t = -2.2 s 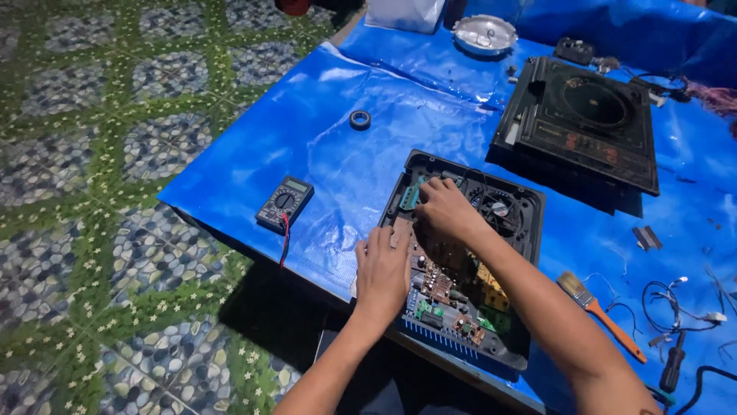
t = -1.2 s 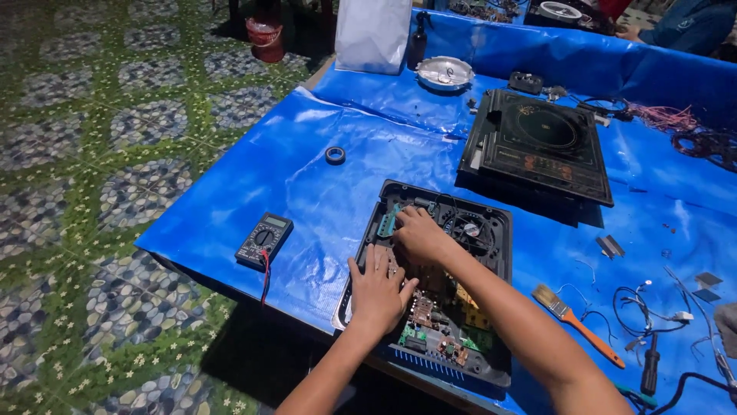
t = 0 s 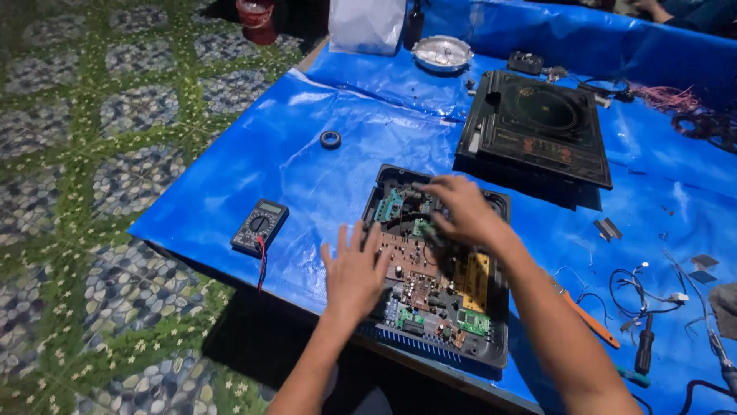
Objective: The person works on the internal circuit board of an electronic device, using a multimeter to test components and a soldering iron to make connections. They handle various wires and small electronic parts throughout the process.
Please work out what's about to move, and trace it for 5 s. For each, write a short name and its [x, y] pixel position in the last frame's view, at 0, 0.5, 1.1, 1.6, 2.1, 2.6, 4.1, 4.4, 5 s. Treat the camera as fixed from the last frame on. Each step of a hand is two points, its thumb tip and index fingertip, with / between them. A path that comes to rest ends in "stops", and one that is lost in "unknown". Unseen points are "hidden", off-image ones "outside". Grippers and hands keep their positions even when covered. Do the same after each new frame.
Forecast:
short thin black wire: [595, 296] [595, 296] [595, 296] [595, 296] [591, 286] [573, 287] [483, 359] [480, 368] [543, 368]
left hand: [390, 249]/[377, 228] [331, 275]/[327, 264] [332, 285]/[339, 280] [328, 288]/[339, 284] [315, 291]/[330, 286] [323, 315]/[344, 317] [479, 366]/[469, 376] [485, 381]/[474, 389] [526, 389]/[509, 390]
right hand: [435, 214]/[423, 193] [511, 220]/[512, 196] [574, 283]/[582, 265] [635, 329]/[643, 316] [601, 299]/[604, 290] [582, 291]/[586, 285] [496, 368]/[495, 354] [490, 367]/[489, 358] [572, 339]/[576, 333]

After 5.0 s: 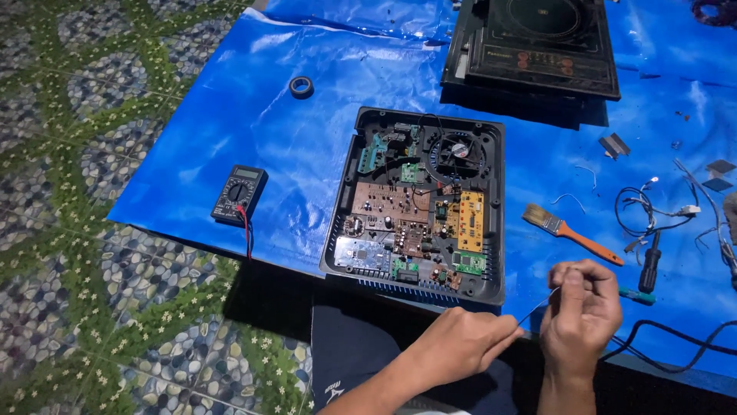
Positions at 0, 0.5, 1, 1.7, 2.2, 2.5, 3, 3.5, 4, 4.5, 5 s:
short thin black wire: [537, 308] [544, 304] [495, 290] [475, 288] [475, 296] [470, 301] [471, 307] [465, 291] [463, 285] [521, 186] [487, 138]
left hand: [512, 334]/[494, 336] [508, 336]/[494, 341] [464, 321]/[452, 336] [450, 312]/[438, 326] [448, 312]/[434, 326] [446, 311]/[434, 322] [441, 307]/[426, 322] [442, 307]/[429, 319] [441, 300]/[430, 314] [426, 293]/[419, 310] [343, 273]/[348, 278]
right hand: [567, 275]/[572, 269] [594, 262]/[601, 259] [535, 261]/[550, 246] [513, 282]/[499, 270] [513, 293]/[508, 278] [506, 308]/[505, 294] [528, 321]/[532, 310] [487, 306]/[486, 280] [491, 293]/[482, 278] [534, 193]/[535, 183] [499, 156]/[500, 150]

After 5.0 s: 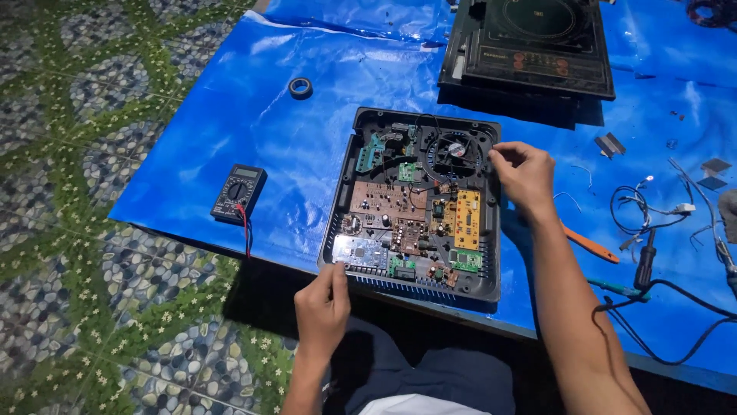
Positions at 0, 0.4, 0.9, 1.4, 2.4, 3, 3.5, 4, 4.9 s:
short thin black wire: [484, 138] [472, 139] [471, 139] [478, 139] [492, 135] [498, 135] [505, 139] [509, 140] [509, 128]
left hand: [342, 269]/[347, 274] [339, 271]/[344, 277] [334, 272]/[340, 277] [331, 270]/[338, 279] [327, 264]/[332, 274] [312, 248]/[325, 274] [311, 238]/[310, 242] [314, 241]/[319, 244] [312, 241]/[322, 253]
right hand: [495, 156]/[496, 150] [484, 160]/[486, 153] [482, 161]/[485, 155] [486, 165]/[484, 159] [493, 164]/[491, 159] [488, 162]/[493, 157] [500, 159]/[506, 154] stops

